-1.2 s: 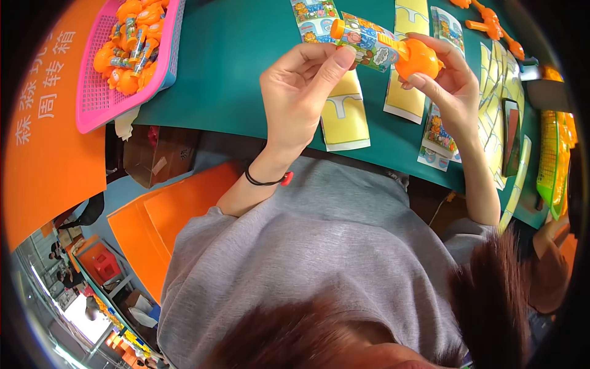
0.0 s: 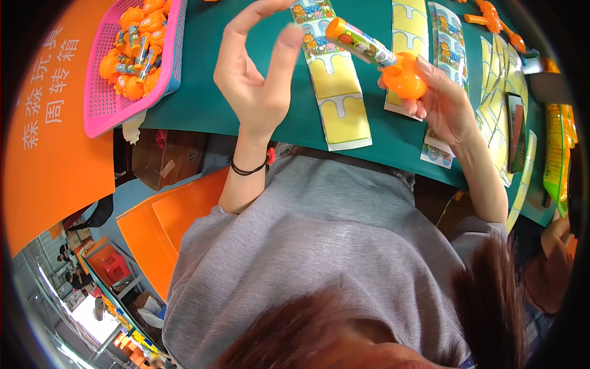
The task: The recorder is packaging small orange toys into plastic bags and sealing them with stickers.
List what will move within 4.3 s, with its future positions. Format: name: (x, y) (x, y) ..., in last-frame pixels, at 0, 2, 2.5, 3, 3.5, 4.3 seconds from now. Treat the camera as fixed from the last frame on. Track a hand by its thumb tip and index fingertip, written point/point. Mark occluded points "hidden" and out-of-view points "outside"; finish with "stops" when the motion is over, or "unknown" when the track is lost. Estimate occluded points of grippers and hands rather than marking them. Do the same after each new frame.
orange toy with stick handle: (383, 60) (351, 79) hidden hidden hidden hidden
sticker strip with yellow backing: (333, 74) (333, 74) (342, 65) (364, 81) (371, 92) (373, 97)
cartoon sticker label: (365, 47) (328, 86) hidden hidden hidden hidden
cartoon sticker label: (319, 39) (319, 39) (332, 40) (358, 40) (355, 51) (362, 55)
cartoon sticker label: (313, 9) (313, 9) (320, 8) (358, 5) (338, 23) (354, 28)
left hand: (295, 24)/(294, 8) (332, 86)/(332, 68) (238, 47)/(233, 40) (350, 75)/(353, 69) (356, 83)/(358, 69) (358, 87)/(365, 76)
right hand: (420, 52)/(386, 59) (380, 94)/(359, 42) (316, 12)/outside (373, 46)/(373, 17) (377, 77)/(372, 63) (376, 73)/(371, 65)

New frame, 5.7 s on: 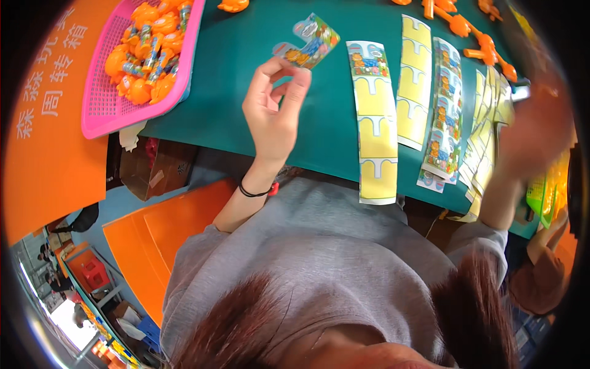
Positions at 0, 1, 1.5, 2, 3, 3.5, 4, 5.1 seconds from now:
orange toy with stick handle: hidden outside outside (402, 105) (413, 76) (409, 84) stops
cartoon sticker label: (309, 44) outside outside (452, 51) (409, 119) stops
left hand: (302, 76)/(292, 63) (236, 3)/outside (267, 5)/outside (377, 111)/(413, 42) (387, 113)/(383, 103) (398, 115)/(391, 106) stops

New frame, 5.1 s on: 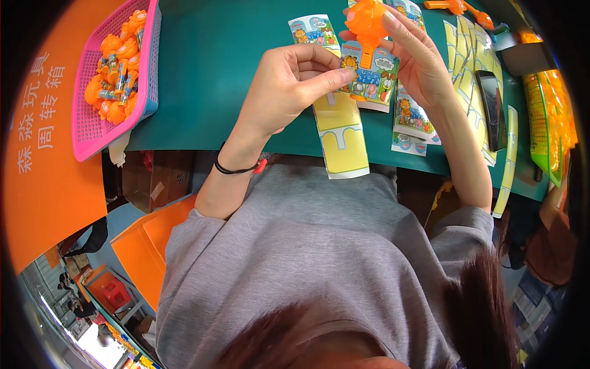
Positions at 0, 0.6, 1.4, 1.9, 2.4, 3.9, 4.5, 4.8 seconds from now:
orange toy with stick handle: (367, 51) (363, 51) (345, 60) (330, 37) (326, 49) (321, 65) (114, 63) (114, 63)
sticker strip with yellow backing: (334, 101) (334, 101) (334, 101) (334, 101) (334, 101) (334, 101) (326, 90) (324, 89)
cartoon sticker label: (368, 77) (366, 79) (329, 77) (310, 42) (308, 43) (304, 67) (122, 58) (122, 58)
cartoon sticker label: (313, 31) (313, 31) (313, 31) (313, 31) (313, 31) (313, 31) (311, 28) (324, 18)
left hand: (350, 76)/(344, 72) (355, 86)/(343, 75) (347, 76)/(307, 27) (304, 60)/(301, 59) (294, 53)/(272, 43) (317, 79)/(318, 60) (257, 56)/(251, 50) (315, 60)/(320, 50)
right hand: (389, 20)/(366, 2) (385, 25)/(369, 7) (364, 63)/(353, 23) (370, 43)/(363, 24) (370, 42)/(350, 45) (350, 55)/(332, 52) (311, 25)/(305, 11) (338, 18)/outside

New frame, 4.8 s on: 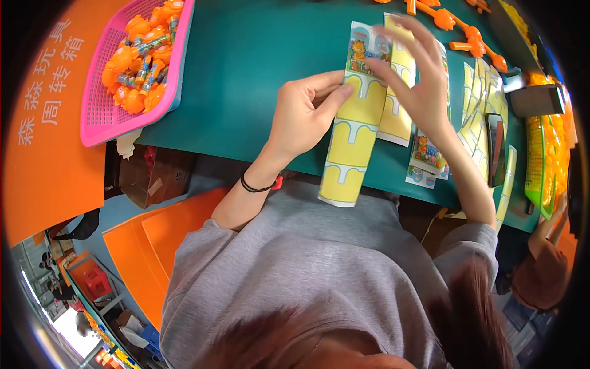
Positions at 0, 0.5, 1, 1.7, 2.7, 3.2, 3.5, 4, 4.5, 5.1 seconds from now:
orange toy with stick handle: hidden hidden hidden hidden hidden hidden hidden hidden (444, 73) (405, 72)
sticker strip with yellow backing: (357, 118) (358, 132) (354, 131) (351, 129) (364, 136) (412, 199) (421, 205) (376, 56) (378, 63) (383, 127)
cartoon sticker label: (369, 50) (352, 83) (362, 61) (360, 66) (348, 57) (417, 73) (441, 163) hidden hidden (356, 15)
left hand: (355, 90)/(359, 79) (355, 103)/(363, 87) (352, 99)/(357, 79) (348, 96)/(350, 79) (327, 70)/(331, 69) (410, 179)/(399, 100) (403, 226)/(411, 160) (383, 54)/(334, 0) (387, 47)/outside (394, 95)/(353, 29)
right hand: (382, 53)/(384, 26) (377, 91)/(372, 82) (380, 77)/(373, 69) (368, 70)/(361, 67) (354, 89)/(345, 78) outside outside outside (475, 65)/(433, 34) (420, 79)/(395, 54)

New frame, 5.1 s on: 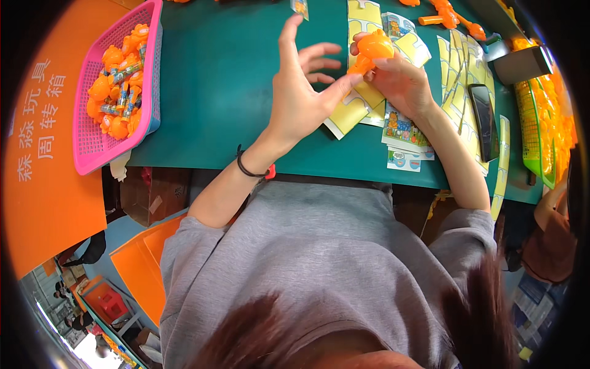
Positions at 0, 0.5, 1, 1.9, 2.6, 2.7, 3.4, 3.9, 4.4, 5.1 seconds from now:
orange toy with stick handle: (369, 55) (365, 58) (360, 70) (360, 73) (358, 74) (359, 74) (358, 74) (354, 71) (347, 63) (336, 63)
cartoon sticker label: (300, 8) (334, 40) (361, 90) (361, 93) (358, 93) (359, 94) (358, 91) (348, 85) (330, 67) (319, 60)
left hand: (359, 81)/(305, 23) (324, 67)/(309, 46) (341, 89)/(341, 85) (345, 92)/(343, 89) (341, 91)/(341, 87) (344, 92)/(343, 88) (352, 101)/(330, 79) (369, 82)/(329, 29) (313, 70)/(284, 45) (314, 66)/(306, 66)
right hand: (384, 59)/(356, 39) (388, 42)/(361, 34) (385, 44)/(361, 31) (385, 43)/(356, 31) (385, 46)/(358, 30) (388, 47)/(353, 28) (392, 52)/(362, 25) (378, 54)/(364, 33) (384, 63)/(360, 41) (383, 65)/(362, 49)

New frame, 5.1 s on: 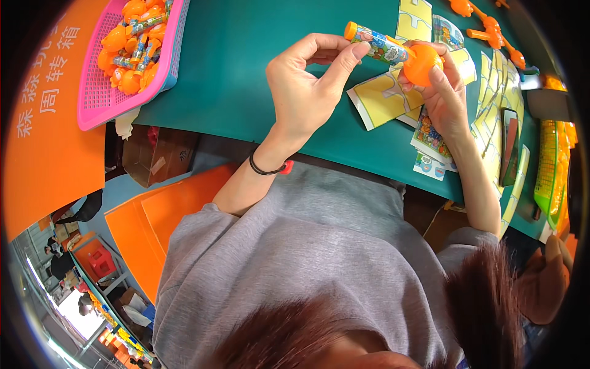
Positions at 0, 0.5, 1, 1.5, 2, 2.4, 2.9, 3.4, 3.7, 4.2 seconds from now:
orange toy with stick handle: (398, 54) (392, 56) (391, 61) (382, 60) (389, 67) (391, 64) (379, 68) (149, 2) hidden hidden
sticker strip with yellow backing: (401, 90) (401, 90) (401, 90) (401, 90) (401, 90) (401, 90) (401, 90) (401, 90) (391, 64) (401, 55)
cartoon sticker label: (380, 45) (372, 45) (371, 52) (360, 56) (367, 70) (380, 62) (357, 68) (157, 8) hidden hidden
left hand: (365, 50)/(354, 47) (374, 54)/(337, 38) (361, 50)/(351, 24) (364, 65)/(360, 44) (348, 81)/(371, 55) (366, 60)/(371, 47) (376, 71)/(369, 64) outside (414, 43)/outside (409, 8)/outside
right hand: (432, 67)/(412, 45) (424, 63)/(403, 52) (426, 54)/(392, 43) (416, 58)/(387, 43) (419, 51)/(390, 51) (417, 50)/(390, 54) (401, 55)/(375, 52) (364, 132)/(368, 126) (360, 159)/(381, 147) (372, 132)/(380, 128)

